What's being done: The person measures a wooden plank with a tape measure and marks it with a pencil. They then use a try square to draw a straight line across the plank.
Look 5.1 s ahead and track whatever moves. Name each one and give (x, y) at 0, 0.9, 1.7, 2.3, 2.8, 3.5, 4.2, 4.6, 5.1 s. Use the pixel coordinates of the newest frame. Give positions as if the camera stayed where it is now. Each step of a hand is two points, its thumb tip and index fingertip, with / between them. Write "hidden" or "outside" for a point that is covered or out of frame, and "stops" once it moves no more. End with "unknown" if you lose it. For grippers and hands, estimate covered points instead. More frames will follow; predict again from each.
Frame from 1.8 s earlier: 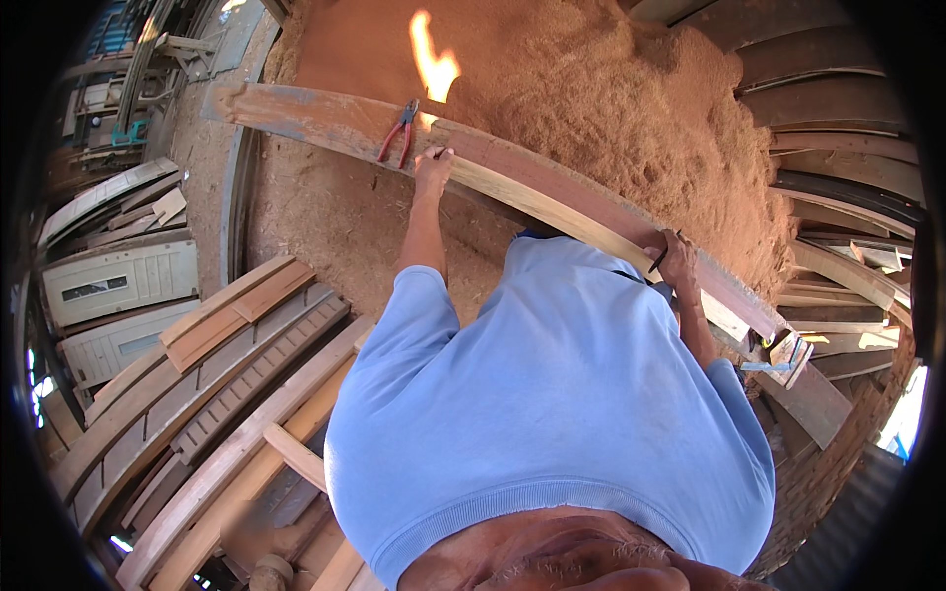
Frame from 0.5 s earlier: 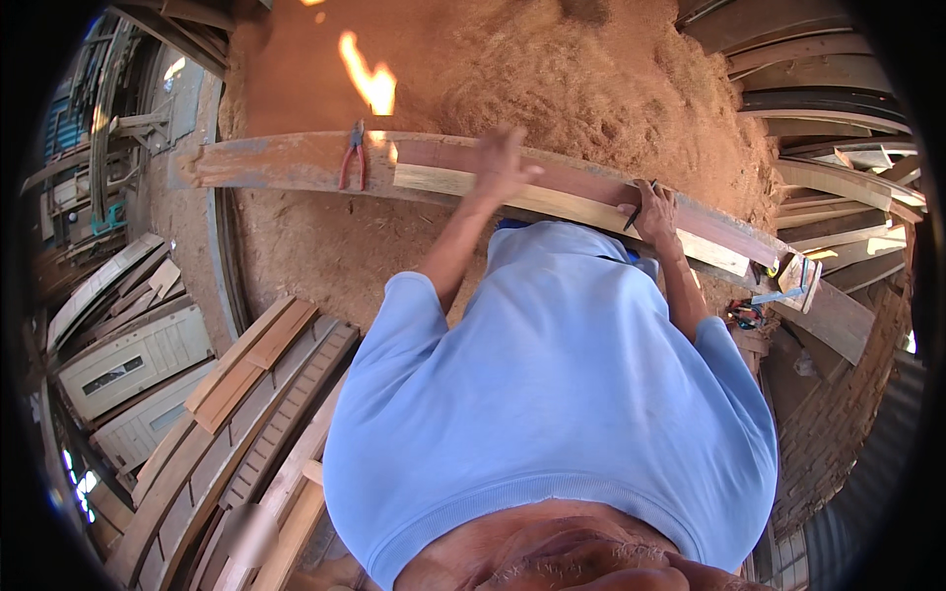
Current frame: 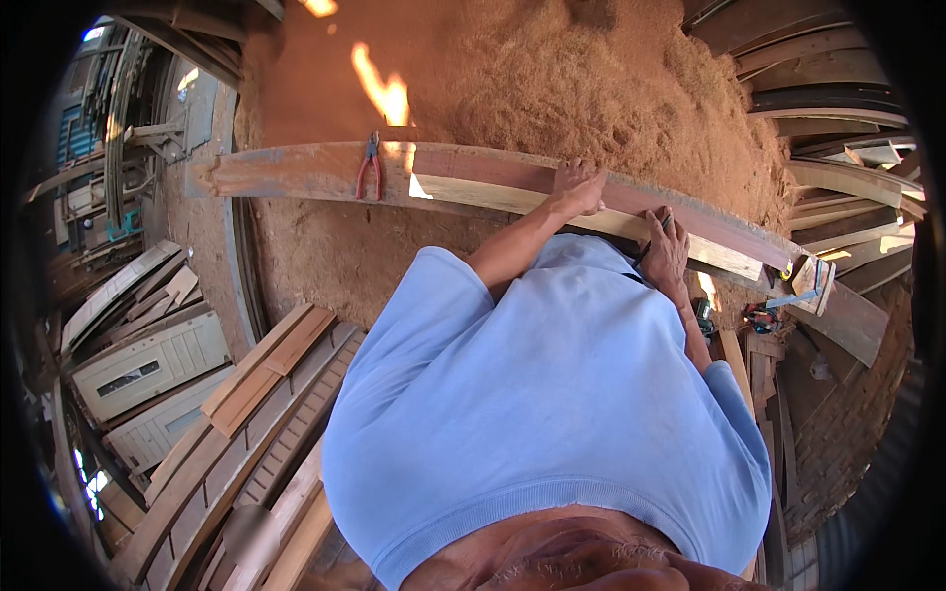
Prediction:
yellow tape measure: (786, 272) (786, 272) (784, 270) (778, 266) (765, 221) (568, 193) (520, 222) (555, 194) (589, 203)
black pencil: (655, 236) (655, 235) (771, 282) hidden hidden (576, 213) (533, 208) (561, 211) (588, 219)
left hand: (600, 213)/(598, 172) (591, 204)/(591, 171) (573, 205)/(571, 172) (575, 200)/(573, 168) (595, 212)/(588, 172) (527, 213)/(506, 185) (516, 232)/(511, 205) (392, 182)/(371, 177) (392, 169)/(364, 164)
right hand: (644, 243)/(652, 212) (651, 236)/(657, 212) (772, 278)/(788, 273) (763, 263)/(776, 259) (748, 223)/(759, 210) (572, 207)/(563, 164) (513, 217)/(511, 213) (542, 205)/(542, 177) (576, 212)/(582, 185)

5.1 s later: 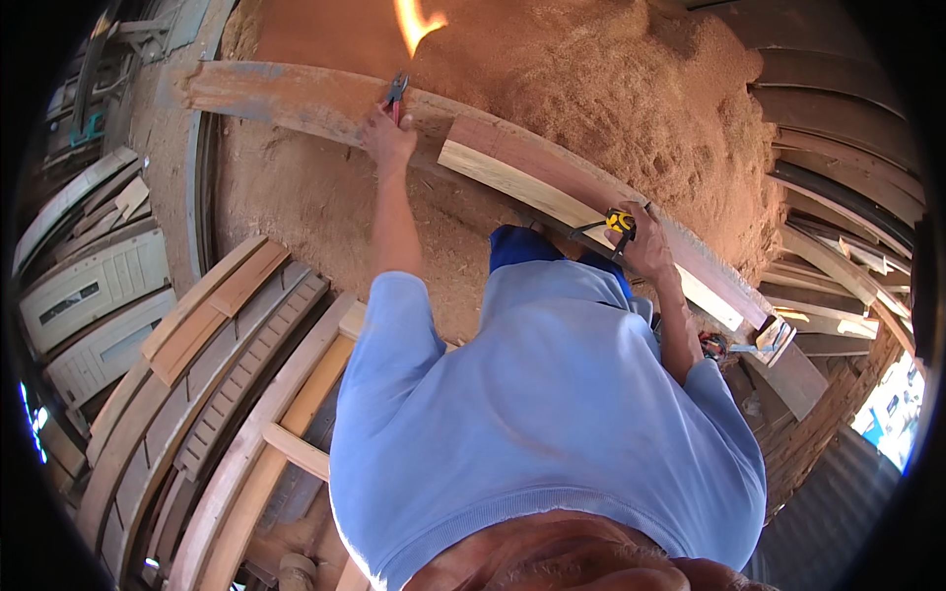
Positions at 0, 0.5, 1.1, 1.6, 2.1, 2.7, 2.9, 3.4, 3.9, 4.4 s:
red-handled pliers: (395, 100) (386, 112) (659, 209) (752, 304) (765, 341) (754, 308) (751, 320) stops
yellow tape measure: (619, 223) (604, 218) (664, 229) (771, 312) (774, 332) (752, 313) stops
metal try square: (754, 347) (754, 347) (754, 347) (754, 347) (754, 347) (754, 347) (754, 347) (749, 344) (754, 350) (814, 287)
black pencil: (621, 244) (649, 238) (682, 233) (759, 324) (771, 345) (744, 322) (736, 315) (729, 346) (728, 351) (784, 323)
left hand: (409, 120)/(377, 106) (399, 136)/(387, 130) (633, 246)/(627, 219) (725, 335)/(725, 301) (744, 368)/(738, 343) (684, 299)/(717, 299) (684, 299)/(720, 302) (682, 300)/(718, 299) (681, 299)/(715, 294) (696, 302)/(713, 296)
right hand: (612, 234)/(623, 207) (606, 213)/(597, 203) (670, 206)/(646, 204) (753, 303)/(756, 289) (765, 328)/(763, 315) (740, 304)/(747, 309) (737, 309)/(748, 311) (731, 340)/(725, 347) (729, 346)/(726, 347) (787, 313)/(778, 315)

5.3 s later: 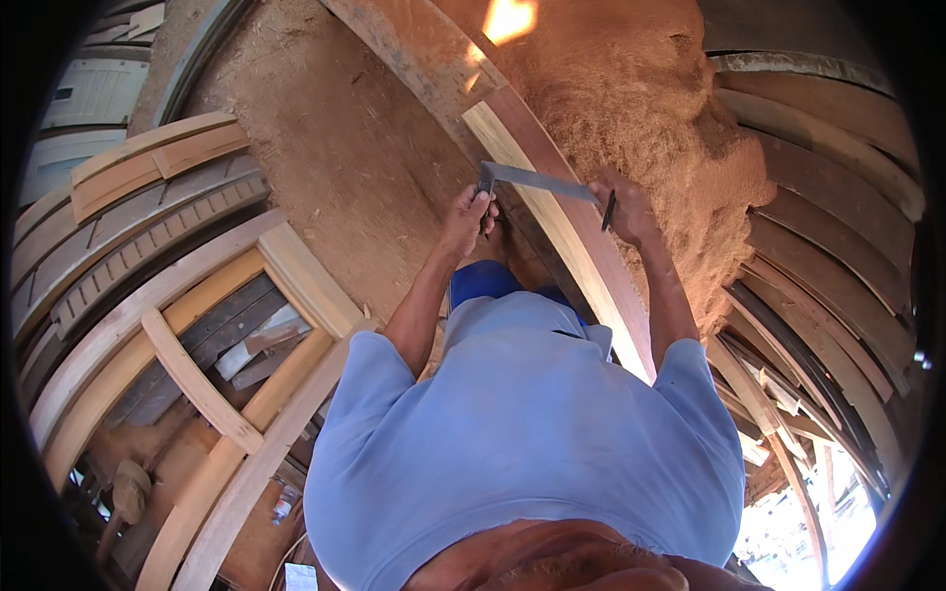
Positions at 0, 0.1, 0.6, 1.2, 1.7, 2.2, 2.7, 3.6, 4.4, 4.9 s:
metal try square: (529, 179) (530, 159) (533, 143) stops
black pencil: (609, 210) (615, 174) (552, 136) (532, 130) (530, 129) (532, 129) (562, 101) (559, 89) (554, 96) (518, 128)
left hand: (486, 193)/(494, 195) (483, 188)/(490, 190) (507, 181)/(507, 176) (502, 174)/(506, 166) (502, 169)/(509, 167) (503, 171)/(510, 167) (502, 171)/(509, 167) (505, 178)/(512, 174) (502, 173)/(509, 169) (502, 171)/(509, 169)
right hand: (595, 189)/(603, 178) (601, 161)/(609, 137) (563, 147)/(554, 133) (547, 140)/(540, 123) (545, 136)/(540, 121) (543, 134)/(540, 122) (542, 112)/(539, 110) (541, 93)/(533, 93) (539, 101)/(532, 98) (506, 137)/(506, 135)

